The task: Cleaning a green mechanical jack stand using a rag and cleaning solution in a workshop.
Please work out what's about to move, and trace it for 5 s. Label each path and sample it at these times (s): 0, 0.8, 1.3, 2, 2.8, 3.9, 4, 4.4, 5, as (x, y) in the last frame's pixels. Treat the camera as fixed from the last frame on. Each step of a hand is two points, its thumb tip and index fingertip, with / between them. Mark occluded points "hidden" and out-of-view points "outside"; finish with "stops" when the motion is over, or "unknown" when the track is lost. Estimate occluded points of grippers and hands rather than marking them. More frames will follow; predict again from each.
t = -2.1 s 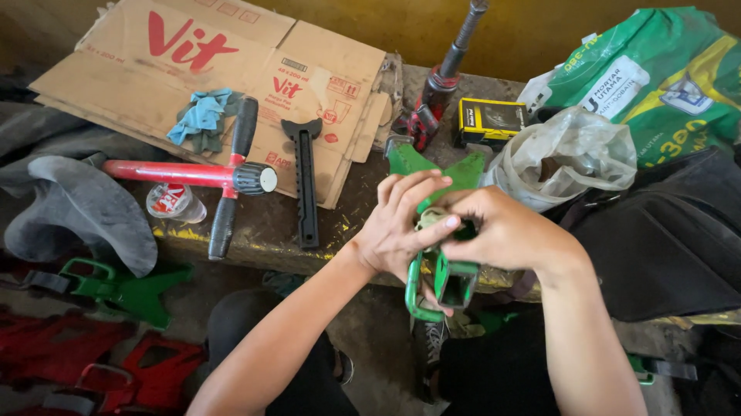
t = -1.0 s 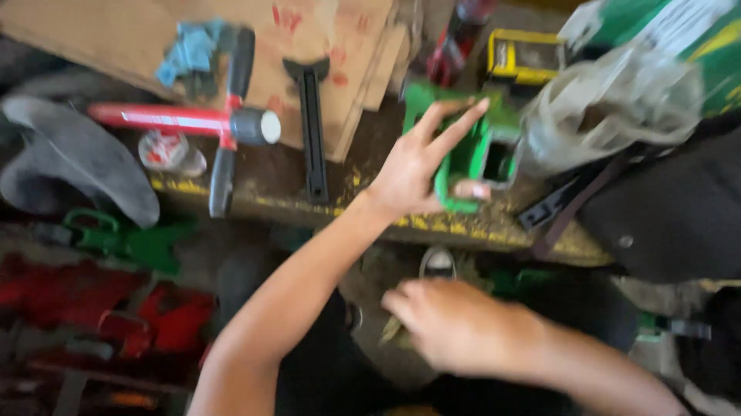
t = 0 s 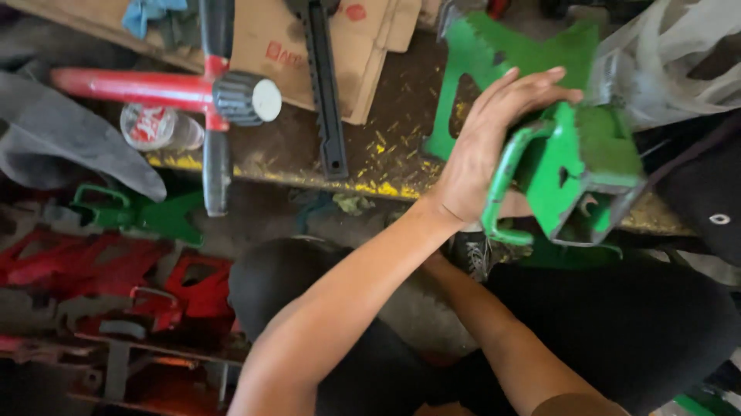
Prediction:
green jack stand base: (550, 133) (534, 103) (391, 71) (422, 31) (459, 98) (478, 109) (482, 115) (499, 132) (493, 161)
olive yellow rag: hidden hidden (469, 295) (479, 287) (516, 258) hidden hidden hidden hidden
left hand: (572, 208)/(563, 93) (543, 102)/(497, 33) outside (260, 4)/outside (248, 15)/outside (356, 40)/outside (389, 50)/(457, 6) (374, 52)/outside (402, 78)/(487, 27)
right hand: (404, 251)/(397, 233) (411, 234)/(409, 224) (481, 294)/(443, 281) (443, 302)/(330, 212) (544, 302)/(529, 257) (425, 214)/(314, 128) (443, 307)/(273, 207) (431, 330)/(408, 297) unknown

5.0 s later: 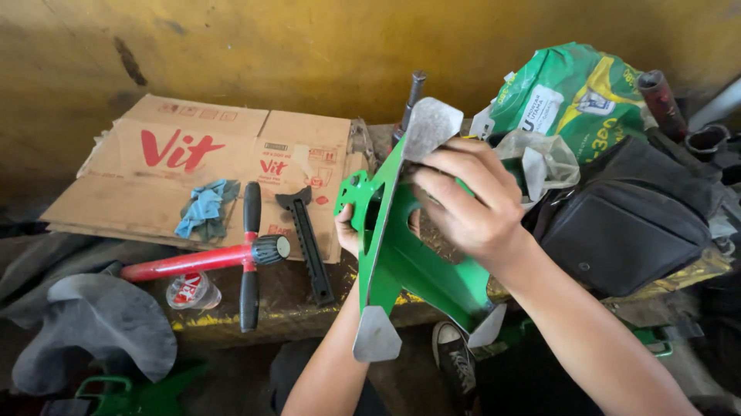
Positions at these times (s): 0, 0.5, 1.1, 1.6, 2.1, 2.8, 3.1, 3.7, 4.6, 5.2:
green jack stand base: (399, 231) (401, 220) (396, 235) (391, 218) (352, 226) (352, 249) (348, 222) (362, 213) (346, 226) (348, 221)
olive yellow rag: (412, 173) (410, 190) (407, 206) (355, 228) (320, 284) (337, 229) (327, 249) hidden hidden (412, 244)
left hand: (347, 203)/(377, 180) (325, 207)/(359, 175) (341, 206)/(358, 176) (317, 201)/(341, 183) (291, 208)/(313, 184) (325, 217)/(342, 200) (293, 201)/(330, 172) (297, 184)/(337, 163) (284, 194)/(329, 164) (278, 195)/(312, 160)
right hand: (419, 180)/(420, 168) (417, 202)/(414, 186) (424, 186)/(423, 174) (348, 227)/(349, 216) (318, 301)/(310, 278) (325, 215)/(326, 205) (342, 269)/(330, 253) (331, 266)/(310, 227) (373, 265)/(348, 249) (442, 268)/(426, 255)

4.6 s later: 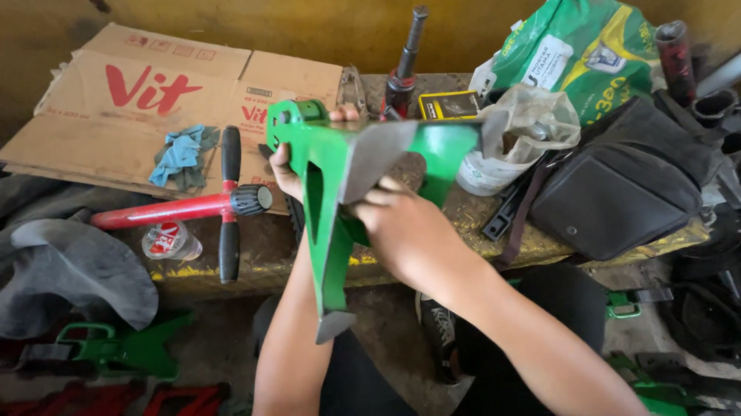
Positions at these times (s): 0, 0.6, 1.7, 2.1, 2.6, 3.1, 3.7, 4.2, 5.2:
green jack stand base: (347, 185) (345, 181) (366, 187) (386, 188) (396, 167) (396, 181) (414, 191) (409, 198) (403, 208)
olive yellow rag: hidden (423, 208) (451, 242) (459, 227) (467, 215) (472, 205) (491, 192) (455, 172) (430, 157)
left hand: (277, 146)/(329, 112) (270, 148)/(309, 107) (282, 144)/(333, 104) (303, 140)/(350, 106) (321, 143)/(355, 105) (386, 169)/(355, 145) (423, 187)/(403, 149) (434, 195)/(391, 162) (438, 201)/(393, 167)
right hand: (377, 229)/(350, 211) (456, 235)/(439, 220) (446, 236)/(442, 217) (431, 257)/(420, 236) (440, 233)/(450, 228) (494, 165)/(475, 166) (502, 165)/(482, 160) (462, 177)/(469, 149) (439, 156)/(437, 159)

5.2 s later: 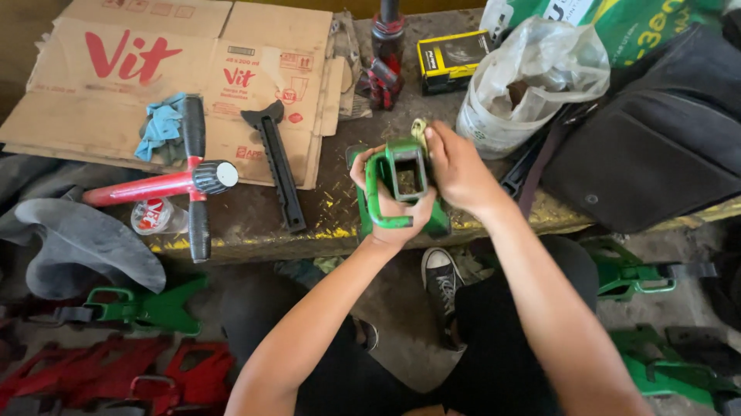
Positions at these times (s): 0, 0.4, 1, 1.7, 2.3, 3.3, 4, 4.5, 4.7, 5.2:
green jack stand base: (402, 188) (397, 175) (403, 172) stops
olive yellow rag: (421, 135) (434, 149) (443, 153) (452, 107) (406, 245) (378, 216) (380, 217) (384, 227) stops
black ratchet bar with saddle: (278, 164) (278, 164) (278, 164) (278, 164) (277, 165) (285, 62) (297, 83) (350, 86) (371, 68) (416, 52)
left hand: (430, 188)/(374, 151) (426, 171)/(385, 141) (432, 167)/(384, 124) (417, 225)/(371, 148) (292, 158)/(251, 147) (297, 77)/(241, 37) (350, 107)/(321, 90) (384, 132)/(369, 76) (398, 105)/(380, 72) (431, 91)/(394, 27)
right hand: (431, 135)/(431, 138) (438, 128)/(439, 153) (431, 144)/(458, 155) (441, 125)/(454, 117) (385, 219)/(387, 231) (377, 209)/(373, 186) stops

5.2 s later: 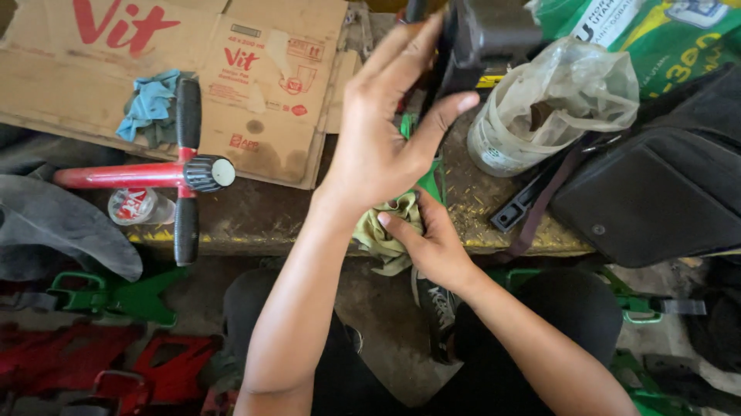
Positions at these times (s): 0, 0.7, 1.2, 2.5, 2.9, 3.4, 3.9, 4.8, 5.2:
green jack stand base: (426, 179) (426, 179) (426, 179) (426, 179) (426, 179) (426, 179) (436, 195) (421, 191) (421, 191)
olive yellow rag: (386, 233) (385, 232) (386, 233) (390, 233) (394, 235) (489, 123) (445, 108) (450, 83) (428, 135)
black ratchet bar with saddle: (469, 52) (437, 90) (434, 99) (431, 128) (434, 122) (434, 122) (428, 125) (438, 116) (438, 116)
left hand: (470, 98)/(440, 17) (441, 134)/(425, 91) (444, 144)/(417, 95) (435, 169)/(396, 48) (419, 181)/(390, 73) (469, 209)/(399, 110) (434, 167)/(397, 106) (427, 172)/(381, 71) (407, 100)/(423, 64)
right hand: (383, 218)/(380, 195) (383, 215)/(381, 196) (381, 218)/(382, 200) (384, 216)/(384, 193) (385, 218)/(390, 206) (476, 136)/(471, 126) (438, 115)/(437, 118) (457, 89)/(456, 72) (415, 132)/(430, 122)

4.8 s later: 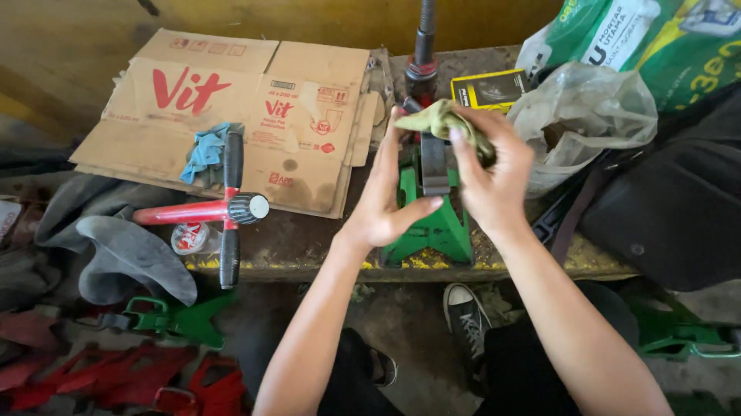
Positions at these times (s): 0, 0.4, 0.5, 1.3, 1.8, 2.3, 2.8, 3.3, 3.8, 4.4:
olive yellow rag: (449, 125) (426, 171) (414, 167) (438, 186) (465, 196) (371, 146) (409, 202) (440, 248) (431, 228) (419, 201)
left hand: (436, 202)/(391, 118) (406, 144)/(417, 115) (394, 143)/(409, 115) (452, 196)/(417, 153) (493, 190)/(470, 182) (338, 102)/(364, 132) (405, 147)/(412, 167) (402, 233)/(404, 221) (405, 180)/(399, 161) (434, 218)/(425, 190)
right hand: (455, 129)/(455, 115) (417, 169)/(427, 160) (423, 170)/(431, 153) (504, 127)/(489, 122) (534, 122)/(509, 120) (538, 114)/(520, 112) (500, 116)/(498, 115) (481, 122)/(488, 111) (480, 123)/(490, 110) (463, 151)/(464, 127)

